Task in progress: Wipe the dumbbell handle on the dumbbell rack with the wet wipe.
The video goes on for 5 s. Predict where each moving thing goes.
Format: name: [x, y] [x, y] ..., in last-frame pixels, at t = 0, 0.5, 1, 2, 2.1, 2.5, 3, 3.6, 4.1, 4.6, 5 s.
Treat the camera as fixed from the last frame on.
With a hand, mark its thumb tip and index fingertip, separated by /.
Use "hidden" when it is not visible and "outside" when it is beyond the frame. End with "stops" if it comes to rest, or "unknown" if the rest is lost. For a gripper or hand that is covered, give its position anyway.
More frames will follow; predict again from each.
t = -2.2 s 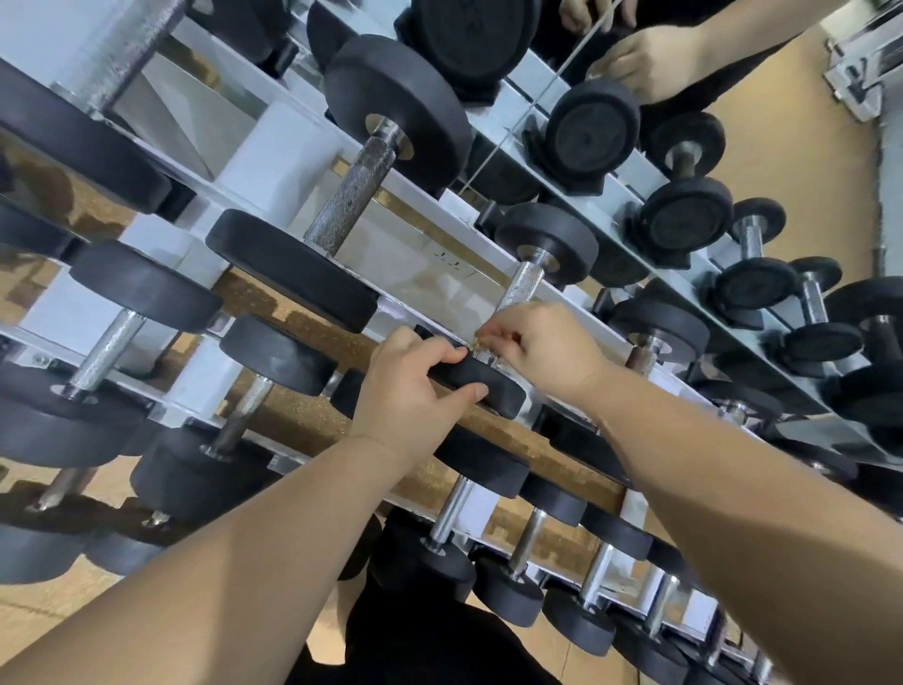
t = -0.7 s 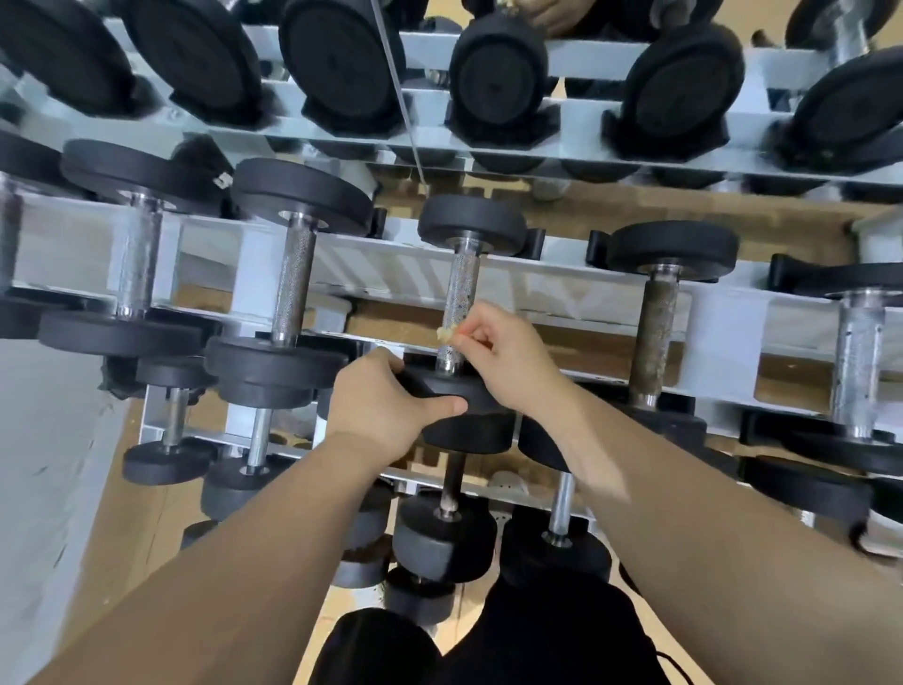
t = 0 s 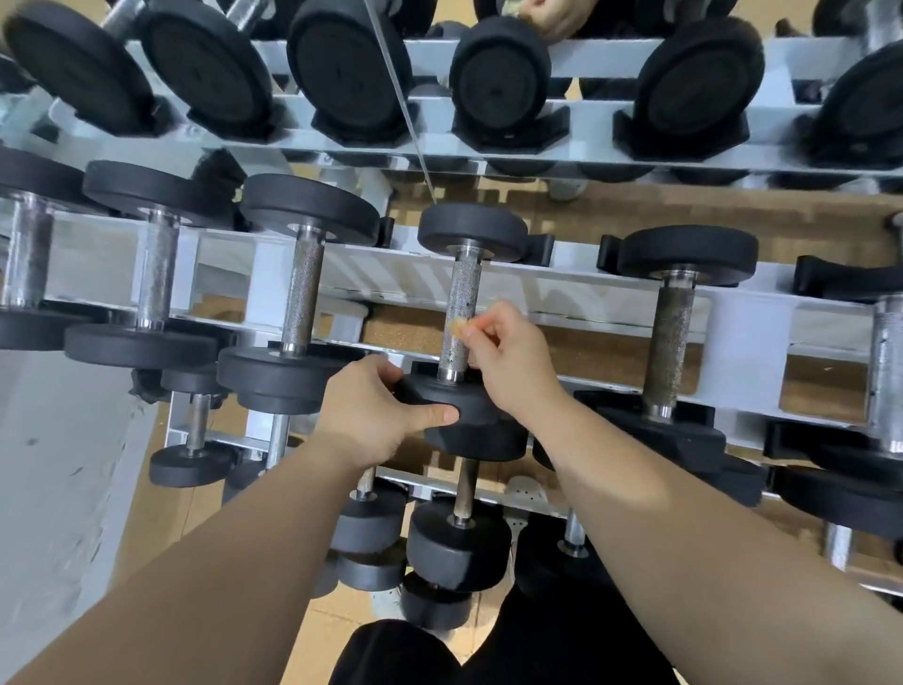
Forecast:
stained yellowish wet wipe: [459, 326] [457, 344] [457, 357] [461, 314] [451, 358] [446, 295] [460, 282] [455, 308] [449, 349] [296, 464] [69, 632]
left hand: [455, 412]/[406, 379] [454, 413]/[403, 377] [454, 411]/[402, 376] [455, 412]/[403, 378] [455, 413]/[403, 377] [462, 410]/[408, 378] [483, 403]/[429, 381] [451, 408]/[425, 384] [440, 410]/[421, 382] [185, 521]/[211, 523] [78, 639]/[100, 605]
right hand: [460, 322]/[474, 338] [456, 341]/[470, 353] [458, 352]/[472, 366] [463, 310]/[478, 326] [452, 354]/[472, 363] [454, 290]/[452, 293] [469, 276]/[470, 284] [454, 302]/[455, 297] [452, 336]/[453, 342] [213, 527]/[199, 522] [54, 645]/[60, 647]

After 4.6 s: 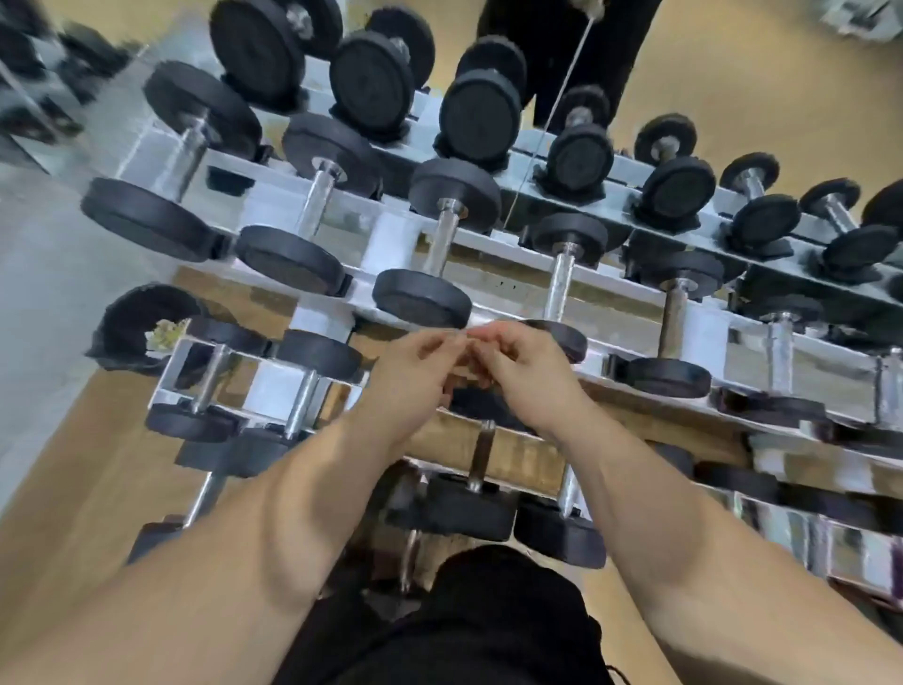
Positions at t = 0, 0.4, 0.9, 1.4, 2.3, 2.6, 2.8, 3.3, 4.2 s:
stained yellowish wet wipe: [489, 334] [410, 377] [473, 341] [398, 331] [427, 292] [453, 294] [456, 266] [437, 243] [430, 227]
left hand: [457, 336]/[473, 341] [409, 385]/[419, 369] [463, 355]/[467, 334] [385, 328]/[393, 336] [409, 282]/[416, 286] [426, 290]/[423, 285] [423, 283]/[429, 263] [404, 246]/[405, 255] [414, 248]/[409, 252]
right hand: [475, 342]/[461, 341] [412, 376]/[417, 378] [490, 319]/[485, 325] [405, 318]/[406, 330] [445, 296]/[452, 309] [466, 285]/[468, 292] [481, 245]/[475, 250] [461, 220]/[466, 216] [435, 219]/[432, 226]

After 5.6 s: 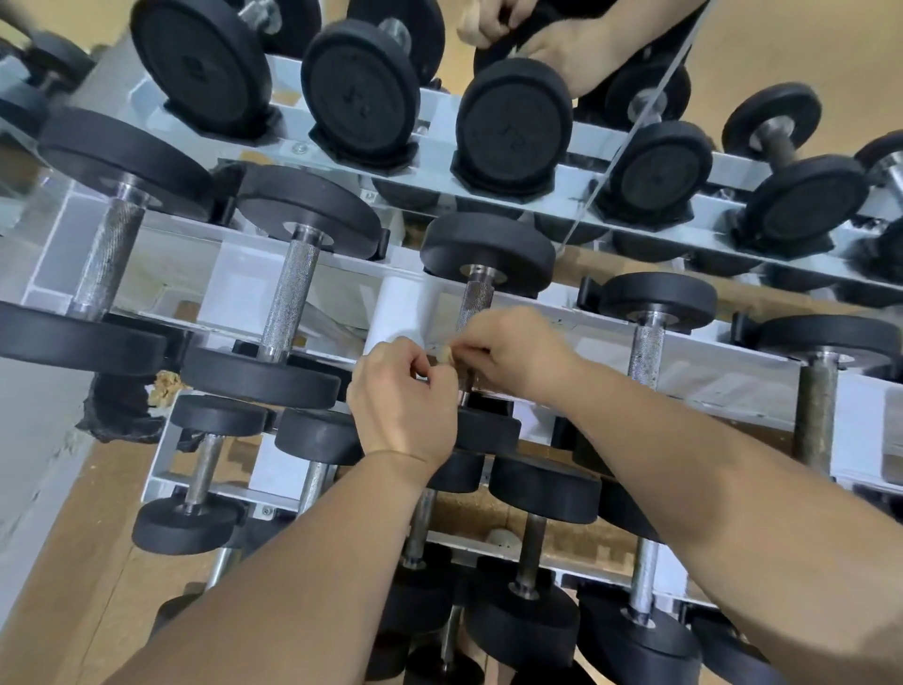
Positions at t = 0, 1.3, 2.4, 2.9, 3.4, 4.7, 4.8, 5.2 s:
stained yellowish wet wipe: [447, 354] [455, 369] [444, 369] [442, 381] [444, 361] [448, 330] [440, 369] [447, 342]
left hand: [432, 366]/[422, 385] [433, 366]/[418, 382] [445, 414]/[404, 387] [449, 418]/[405, 397] [442, 420]/[403, 399] stops
right hand: [458, 350]/[456, 359] [459, 368]/[448, 361] [453, 363]/[451, 367] [459, 375]/[460, 388] [452, 348]/[457, 355] [455, 325]/[452, 331] [439, 373]/[445, 377] [445, 359]/[445, 360]

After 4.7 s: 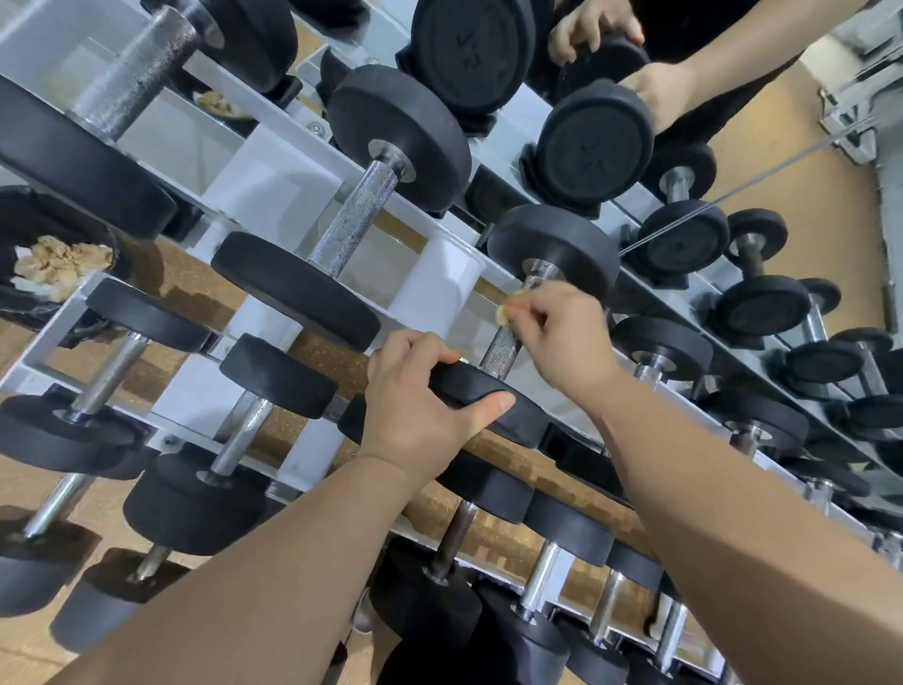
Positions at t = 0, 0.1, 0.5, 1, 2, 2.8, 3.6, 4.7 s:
stained yellowish wet wipe: [502, 314] [487, 348] [501, 325] [482, 355] [514, 337] [531, 299] [520, 325] [532, 289]
left hand: [507, 397]/[461, 366] [509, 398]/[460, 367] [509, 397]/[462, 364] [508, 398]/[463, 364] [520, 381]/[469, 368] [486, 314]/[473, 340] [461, 328]/[468, 353] [465, 327]/[476, 342]
right hand: [512, 311]/[505, 316] [487, 352]/[487, 358] [494, 340]/[491, 341] [482, 353]/[476, 358] [512, 350]/[513, 344] [533, 308]/[533, 306] [523, 329]/[523, 332] [538, 293]/[531, 295]

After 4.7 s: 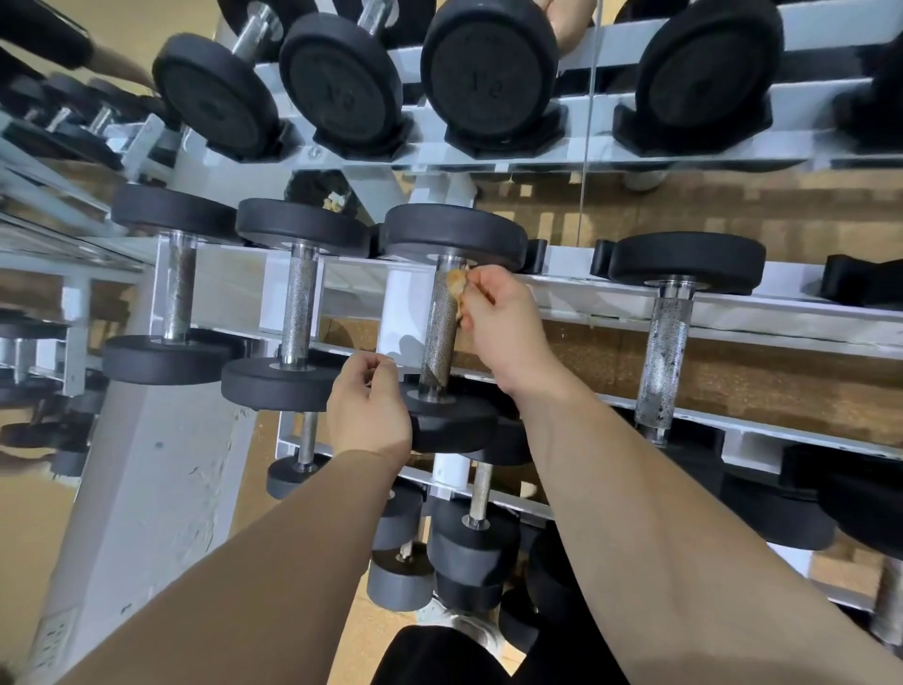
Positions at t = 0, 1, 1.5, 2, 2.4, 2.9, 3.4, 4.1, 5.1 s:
stained yellowish wet wipe: [456, 285] [454, 307] [428, 306] [430, 349] [426, 360] [422, 376] [151, 611] [191, 660] [113, 526]
left hand: [382, 362]/[395, 372] [387, 364]/[397, 372] [388, 367]/[391, 356] [398, 363]/[399, 357] [389, 367]/[398, 356] [311, 472]/[326, 480] [76, 630]/[100, 570] [128, 660]/[130, 595] [69, 495]/[88, 445]
right hand: [465, 285]/[458, 291] [465, 311]/[461, 319] [432, 298]/[434, 287] [429, 333]/[443, 342] [414, 369]/[445, 371] [427, 375]/[425, 374] [142, 609]/[159, 610] [187, 652]/[192, 662] [105, 527]/[124, 532]

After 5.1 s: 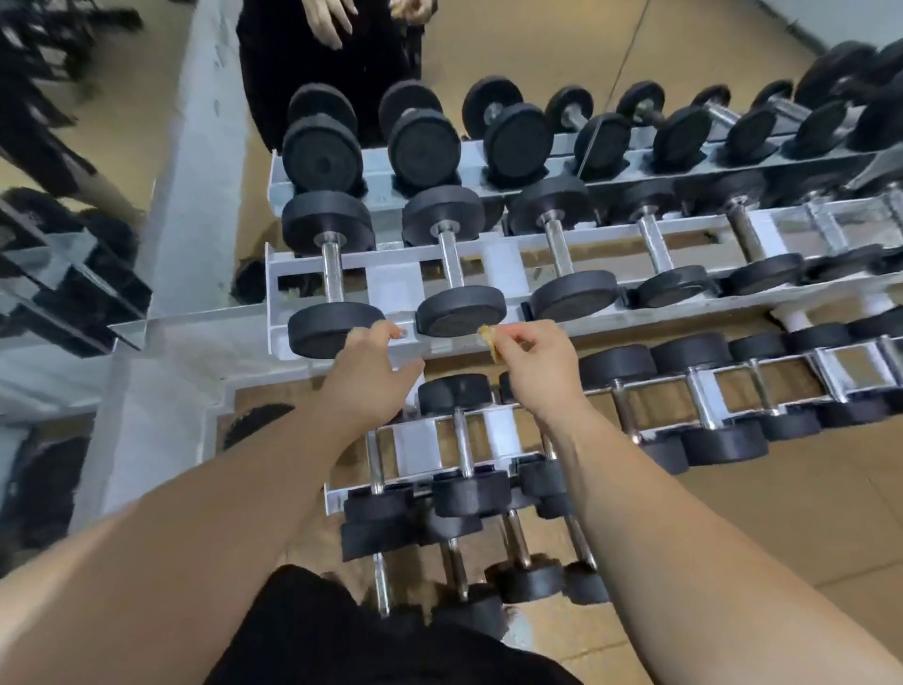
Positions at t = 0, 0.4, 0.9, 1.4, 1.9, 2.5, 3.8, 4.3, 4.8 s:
stained yellowish wet wipe: [488, 338] [478, 309] [445, 251] [440, 274] [445, 272] [439, 258] [459, 260] [454, 270] [455, 269]
left hand: [418, 353]/[401, 330] [439, 320]/[433, 297] [448, 301]/[441, 298] [448, 298]/[440, 292] [447, 298]/[440, 296] [448, 300]/[440, 294] [454, 280]/[439, 295] [442, 288]/[430, 296] [438, 288]/[431, 295]
right hand: [494, 330]/[490, 347] [484, 304]/[483, 304] [448, 245]/[446, 244] [444, 269]/[442, 272] [446, 269]/[442, 268] [440, 254]/[438, 257] [464, 262]/[468, 259] [455, 270]/[462, 271] [456, 267]/[460, 267]

